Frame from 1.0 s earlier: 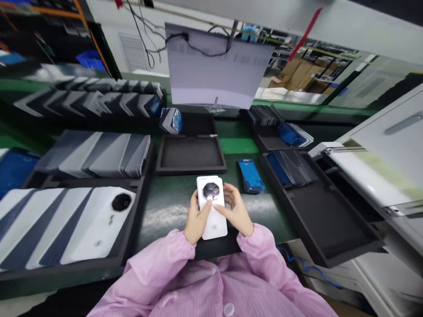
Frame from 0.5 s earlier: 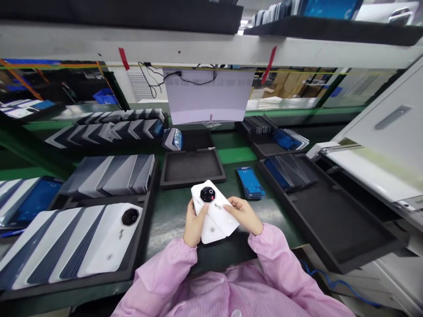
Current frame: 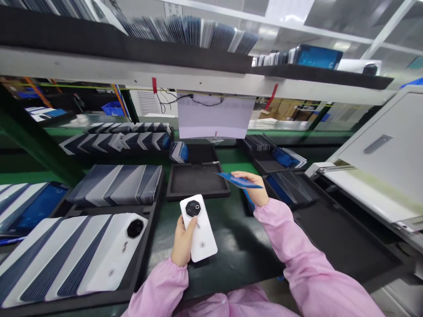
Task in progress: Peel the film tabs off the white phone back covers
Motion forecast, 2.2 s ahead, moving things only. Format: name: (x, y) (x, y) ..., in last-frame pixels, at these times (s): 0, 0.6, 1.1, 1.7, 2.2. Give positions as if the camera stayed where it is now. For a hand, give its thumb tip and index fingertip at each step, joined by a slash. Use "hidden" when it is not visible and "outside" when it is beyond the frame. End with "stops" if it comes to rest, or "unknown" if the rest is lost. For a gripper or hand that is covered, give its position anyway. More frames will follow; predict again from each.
stack of white phone back covers: (199, 228) (200, 224) (196, 219) (197, 222) (197, 223)
white phone cover with blue inside: (239, 180) (190, 153) (190, 150) (195, 152) (195, 147)
right hand: (236, 181)/(236, 178) (197, 155)/(193, 149) (197, 152)/(192, 146) (200, 152)/(195, 149) (199, 147)/(199, 137)

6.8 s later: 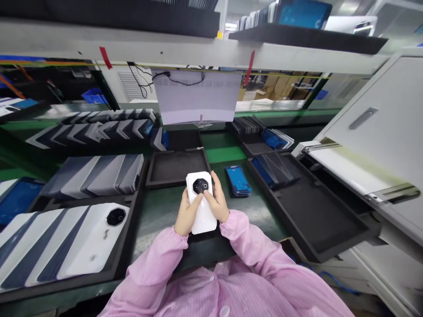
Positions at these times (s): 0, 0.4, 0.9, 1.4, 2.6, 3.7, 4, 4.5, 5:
left hand: (202, 193)/(195, 184) (204, 197)/(199, 191) (205, 204)/(197, 192) (205, 201)/(201, 194) (201, 202)/(197, 192) stops
right hand: (205, 192)/(212, 173) (206, 196)/(211, 182) (210, 193)/(211, 192) (209, 200)/(209, 195) (208, 208)/(204, 209) (208, 208)/(206, 211) (208, 209)/(205, 210) (208, 209)/(204, 208) (208, 205)/(206, 205)

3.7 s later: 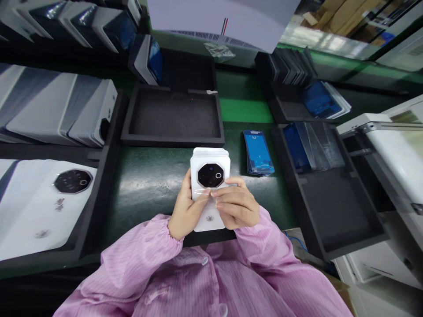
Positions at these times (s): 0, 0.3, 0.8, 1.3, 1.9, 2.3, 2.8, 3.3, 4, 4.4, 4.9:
stack of white phone back covers: (210, 188) (209, 190) (209, 191) (209, 191) (215, 202) (210, 198) (185, 175) (202, 188) (205, 188) (207, 192) (206, 188)
white phone back cover: (210, 192) (209, 193) (210, 193) (210, 193) (219, 206) (220, 205) (228, 202) (213, 219) stops
white phone back cover: hidden hidden hidden hidden hidden hidden (182, 179) (201, 191) (206, 191) (206, 194) (206, 191)
left hand: (209, 188)/(202, 169) (208, 185)/(205, 170) (208, 184)/(205, 171) (209, 185)/(205, 170) (217, 190)/(206, 173) (215, 188)/(205, 171) (179, 165)/(178, 158) (199, 176)/(194, 163) (206, 183)/(195, 161) (207, 181)/(200, 166) (205, 183)/(200, 166)
right hand: (221, 204)/(217, 209) (220, 201)/(216, 205) (218, 200)/(214, 201) (220, 194)/(217, 197) (220, 178)/(226, 160) (225, 190)/(231, 173) (234, 186)/(238, 181) (220, 168)/(224, 163) (217, 166)/(219, 166) (214, 191)/(214, 197) (216, 198)/(219, 201)

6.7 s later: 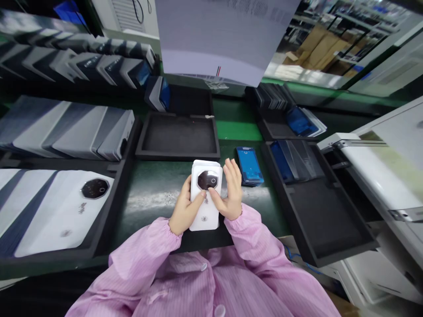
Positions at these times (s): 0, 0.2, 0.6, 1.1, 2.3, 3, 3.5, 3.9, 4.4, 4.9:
stack of white phone back covers: (205, 195) (206, 197) (195, 190) (196, 190) (202, 191) (203, 191) (205, 193) (204, 192) (203, 193) (208, 201)
white phone back cover: (206, 197) (207, 199) (237, 182) (223, 228) stops
white phone cover with blue inside: hidden hidden (195, 190) (196, 190) (202, 193) (203, 193) (206, 194) (204, 194) (204, 194) (209, 201)
left hand: (205, 190)/(197, 175) (208, 190)/(199, 176) (193, 178)/(189, 171) (194, 179)/(189, 170) (201, 187)/(194, 173) (201, 189)/(196, 174) (204, 196)/(196, 174) (202, 191)/(197, 173) (202, 191)/(197, 174) (208, 190)/(200, 177)
right hand: (212, 188)/(223, 167) (211, 184)/(220, 163) (249, 168)/(253, 161) (213, 174)/(213, 168) (210, 204)/(209, 204) (209, 205)/(209, 208) (212, 209)/(211, 209) (206, 211)/(205, 211) (206, 210)/(204, 208) (217, 188)/(217, 181)

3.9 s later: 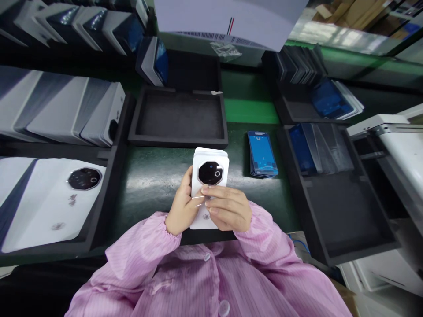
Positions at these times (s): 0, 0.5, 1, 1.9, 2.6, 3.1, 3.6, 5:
stack of white phone back covers: (208, 188) (208, 188) (213, 198) (212, 202) (212, 201) (213, 205) (210, 197) (206, 192)
white phone cover with blue inside: (209, 191) (208, 191) (214, 199) (212, 202) (212, 201) (213, 205) (210, 198) (207, 195)
small red sticker: hidden hidden hidden outside outside (374, 11) (258, 177) (207, 186)
right hand: (211, 212)/(209, 215) (211, 212)/(208, 211) (224, 184)/(226, 177) outside outside (378, 12)/(370, 15) (265, 171)/(266, 167) (212, 189)/(209, 187)

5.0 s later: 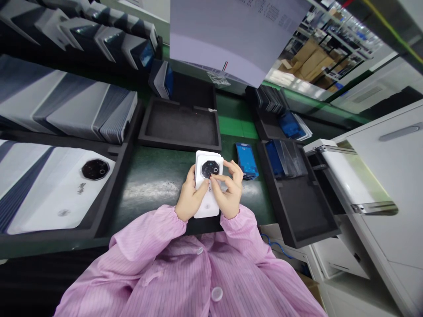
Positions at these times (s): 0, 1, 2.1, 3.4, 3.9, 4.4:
stack of white phone back covers: (208, 184) (209, 188) (197, 185) (187, 175) (169, 168) (172, 177)
white phone cover with blue inside: (209, 185) (213, 189) hidden (187, 213) (198, 175) (186, 81)
left hand: (207, 179)/(201, 164) (215, 179)/(203, 165) (198, 173)/(191, 162) (185, 165)/(183, 163) (164, 156)/(164, 153) (162, 158)/(165, 155)
right hand: (214, 179)/(211, 178) (219, 181)/(225, 167) (199, 173)/(200, 159) (203, 178)/(192, 185) (205, 172)/(203, 160) (189, 70)/(190, 79)

